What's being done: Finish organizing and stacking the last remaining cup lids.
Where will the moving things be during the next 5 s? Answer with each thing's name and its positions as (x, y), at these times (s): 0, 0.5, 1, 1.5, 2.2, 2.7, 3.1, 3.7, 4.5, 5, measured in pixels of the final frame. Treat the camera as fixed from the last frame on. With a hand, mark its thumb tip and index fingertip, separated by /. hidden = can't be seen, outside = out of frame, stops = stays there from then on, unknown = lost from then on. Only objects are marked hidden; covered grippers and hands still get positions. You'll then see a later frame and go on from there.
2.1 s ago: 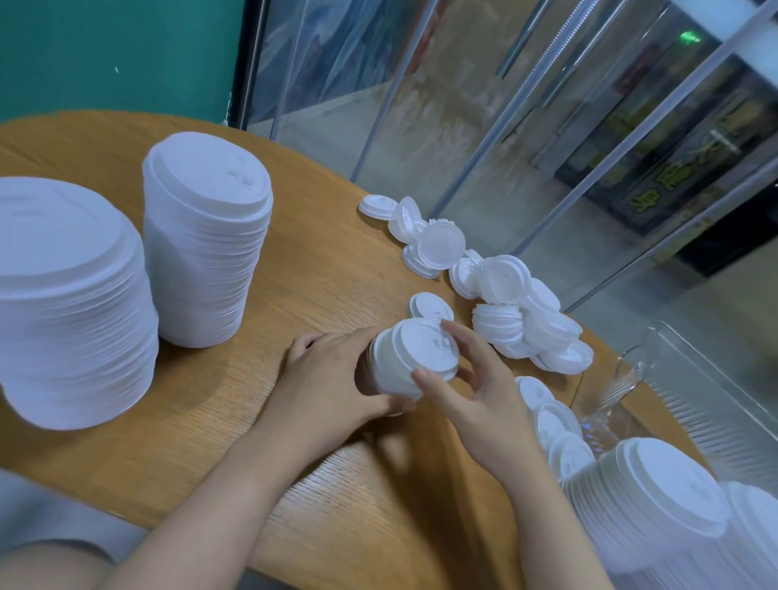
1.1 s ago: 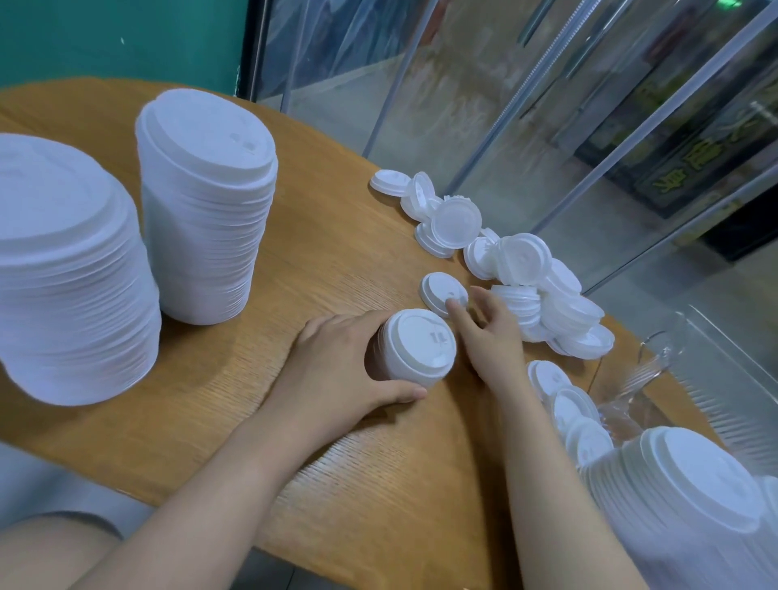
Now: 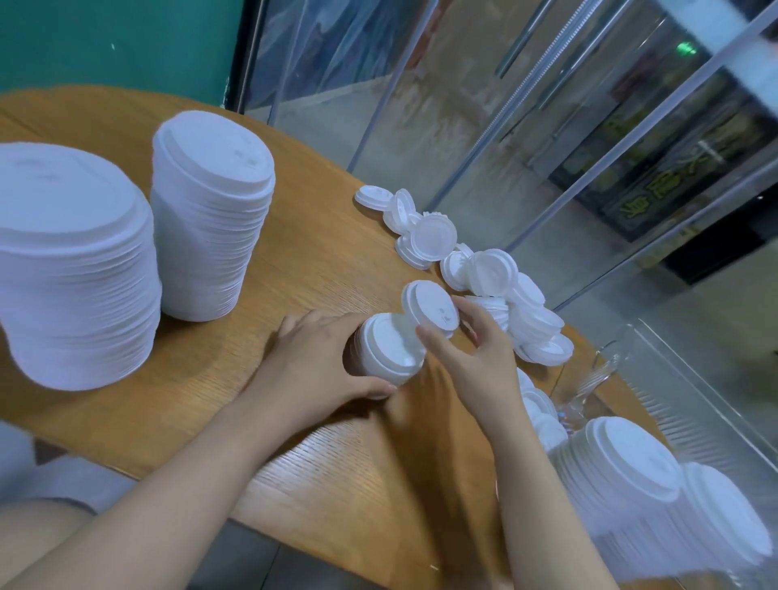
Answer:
short stack of white cup lids: (385, 350) (381, 352) (382, 353) (390, 350) (390, 346) (383, 349) (384, 348) (382, 352) (383, 350) (364, 323)
white cup lid: (430, 308) (395, 341) (394, 342) (400, 342) (402, 336) (397, 339) (399, 338) (392, 340) hidden hidden
white cup lid: (490, 273) (490, 273) (490, 273) (492, 272) (490, 263) (448, 343) (444, 349) (438, 322) (396, 338) (375, 310)
left hand: (400, 391)/(383, 318) (398, 388)/(387, 317) (397, 386)/(386, 318) (402, 392)/(387, 320) (401, 388)/(392, 320) (393, 390)/(387, 324) (396, 394)/(384, 326) (397, 391)/(381, 319) (396, 386)/(383, 322) (377, 354)/(361, 294)
right hand: (422, 327)/(443, 301) (388, 367)/(409, 314) (387, 363)/(402, 312) (482, 268)/(498, 257) (501, 260)/(507, 251) (470, 335)/(470, 331) (435, 350)/(459, 340) (425, 345)/(453, 305) (381, 361)/(411, 312) (360, 329)/(388, 286)

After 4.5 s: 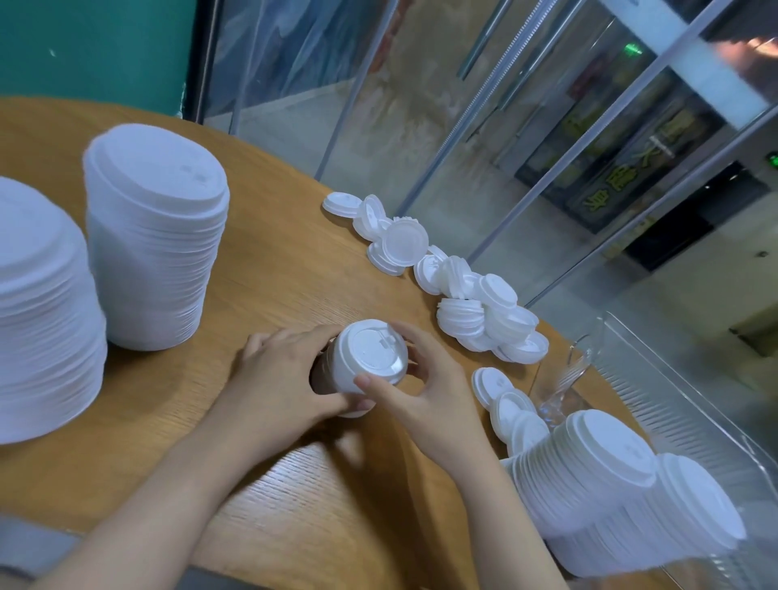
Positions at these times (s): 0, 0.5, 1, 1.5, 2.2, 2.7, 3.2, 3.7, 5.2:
short stack of white cup lids: (359, 365) (337, 338) (342, 329) (340, 332) (339, 334) (338, 339) (330, 344) (335, 340) (337, 326)
white cup lid: (372, 352) (346, 323) (349, 313) (346, 317) (348, 319) (349, 324) hidden hidden hidden
white cup lid: (405, 242) (405, 242) (405, 242) (395, 244) (386, 307) (387, 315) (371, 306) (353, 320) (349, 310)
left hand: (374, 403)/(358, 335) (353, 370)/(332, 308) (354, 366)/(334, 306) (347, 376)/(333, 313) (350, 375)/(336, 309) (345, 380)/(332, 312) (348, 376)/(335, 313) (346, 376)/(335, 313) (343, 368)/(329, 303)
right hand: (357, 377)/(385, 324) (333, 346)/(360, 297) (421, 232)/(439, 218) (419, 245)/(413, 239) (384, 327)/(388, 300) (375, 324)/(389, 304) (372, 326)/(391, 282) (347, 341)/(362, 299) (408, 253)/(412, 218)

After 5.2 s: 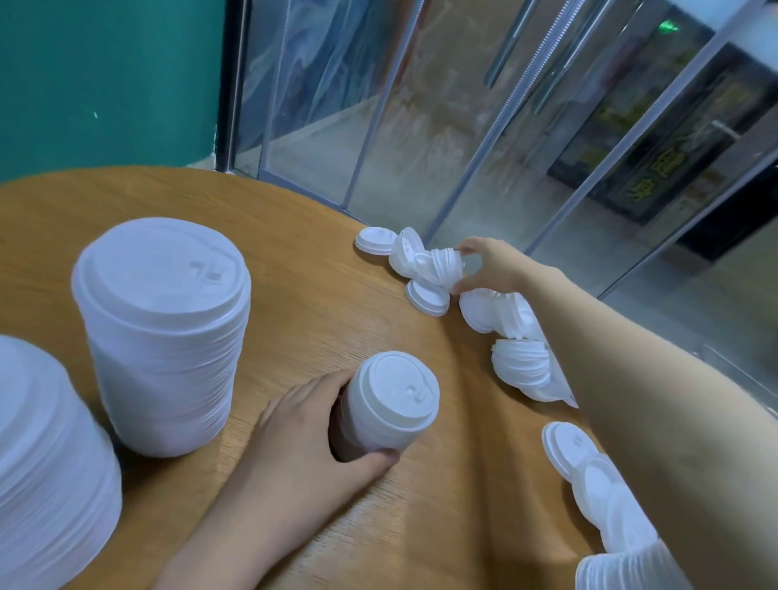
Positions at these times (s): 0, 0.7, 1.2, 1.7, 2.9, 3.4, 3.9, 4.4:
short stack of white cup lids: (385, 405) (387, 406) (385, 410) (385, 408) (394, 391) (388, 397) stops
small bunch of white cup lids: (446, 269) (446, 290) (406, 376) (402, 385) (403, 373) hidden hidden hidden
small bunch of white cup lids: hidden hidden (445, 285) (445, 285) (456, 282) (416, 378) (408, 388) (408, 392)
left hand: (396, 463)/(374, 375) (400, 463)/(376, 382) (402, 460)/(375, 389) (405, 457)/(380, 380) (408, 444)/(377, 372) (406, 438)/(375, 370) (419, 446)/(385, 352) (423, 444)/(386, 365)
right hand: (453, 290)/(454, 249) (449, 323)/(439, 263) (411, 412)/(383, 335) (403, 434)/(376, 338) (446, 311)/(443, 249) (419, 397)/(402, 321) (406, 405)/(393, 332) (398, 413)/(388, 338)

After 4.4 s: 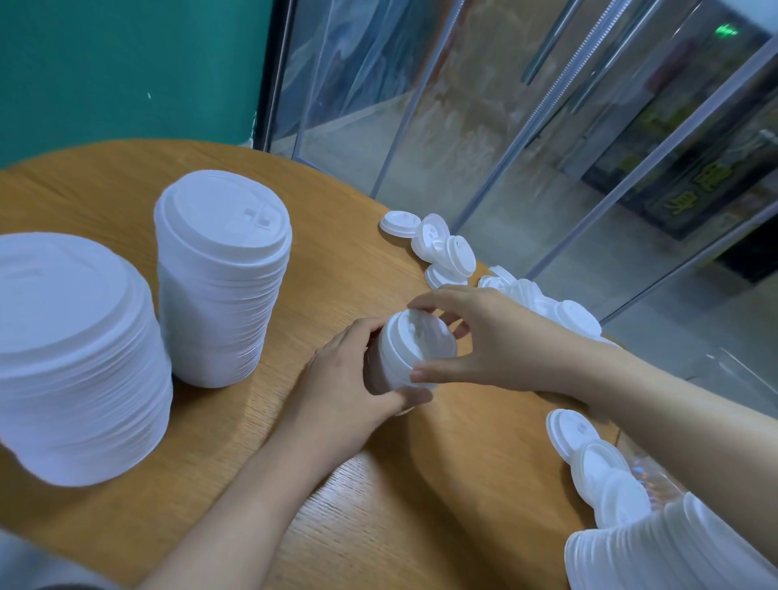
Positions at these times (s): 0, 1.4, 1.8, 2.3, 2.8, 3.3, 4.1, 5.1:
short stack of white cup lids: (405, 359) (412, 352) (412, 353) (408, 356) (410, 355) (416, 350) stops
small bunch of white cup lids: (457, 255) (456, 253) (445, 258) (429, 338) (422, 337) (427, 334) (427, 332) (433, 333)
white cup lid: hidden hidden hidden (442, 258) (442, 258) (442, 258) (447, 260) (490, 347)
right hand: (410, 370)/(406, 305) (450, 269)/(461, 242) (450, 282)/(446, 235) (433, 375)/(418, 307) (422, 370)/(416, 305) (457, 270)/(463, 262) (453, 270)/(449, 271) (509, 343)/(509, 345)

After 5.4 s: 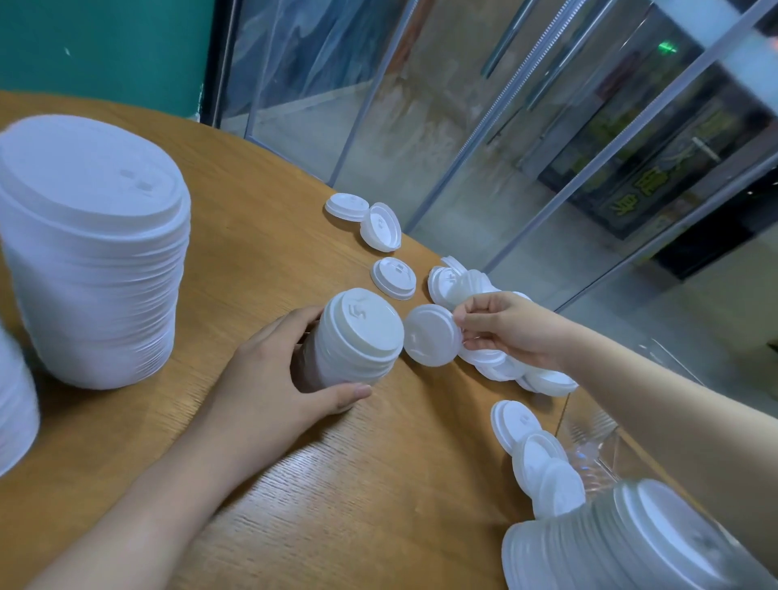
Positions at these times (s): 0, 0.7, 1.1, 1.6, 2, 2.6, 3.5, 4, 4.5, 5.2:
white cup lid: (432, 335) (421, 346) (429, 306) (362, 315) (353, 312) (355, 328) (340, 329) (343, 333) (342, 328) (348, 322)
white cup lid: (394, 277) (394, 277) (394, 277) (394, 277) (394, 277) (394, 277) (394, 277) (394, 277) (394, 277) (399, 259)
right hand: (456, 323)/(453, 325) (416, 368)/(412, 318) (429, 331)/(428, 279) (375, 355)/(364, 278) (375, 347)/(365, 289) (377, 365)/(371, 292) (376, 356)/(368, 290) (370, 351)/(370, 306) (387, 288)/(382, 264) (387, 279)/(402, 248)

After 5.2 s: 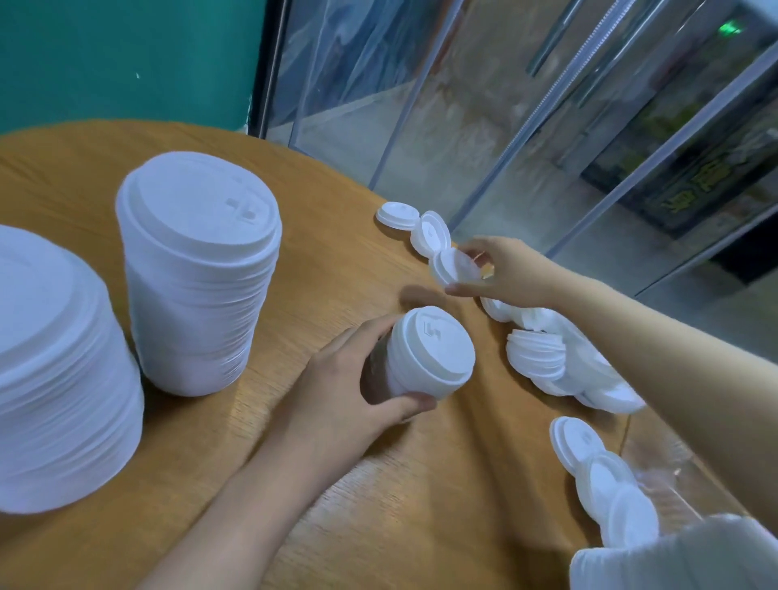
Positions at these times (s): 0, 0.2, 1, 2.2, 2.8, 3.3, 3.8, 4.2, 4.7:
short stack of white cup lids: (421, 358) (421, 360) (420, 360) (405, 332) (411, 336) (416, 339) (421, 337) (415, 340) (419, 335)
white cup lid: (455, 269) (473, 270) (442, 345) (421, 322) (425, 324) hidden hidden hidden hidden
white cup lid: (430, 234) (430, 234) (430, 234) (422, 234) (455, 229) (446, 265) (458, 312) (435, 323) (436, 321)
left hand: (433, 409)/(416, 324) (431, 408)/(416, 326) (431, 408)/(415, 324) (413, 386)/(395, 301) (419, 387)/(399, 310) (428, 391)/(401, 311) stops
right hand: (444, 290)/(456, 258) (473, 297)/(465, 251) (431, 384)/(432, 315) (406, 244)/(426, 226) (449, 265)/(454, 205) (438, 302)/(441, 239) (447, 364)/(440, 277) (432, 375)/(417, 292) (435, 284)/(436, 247)

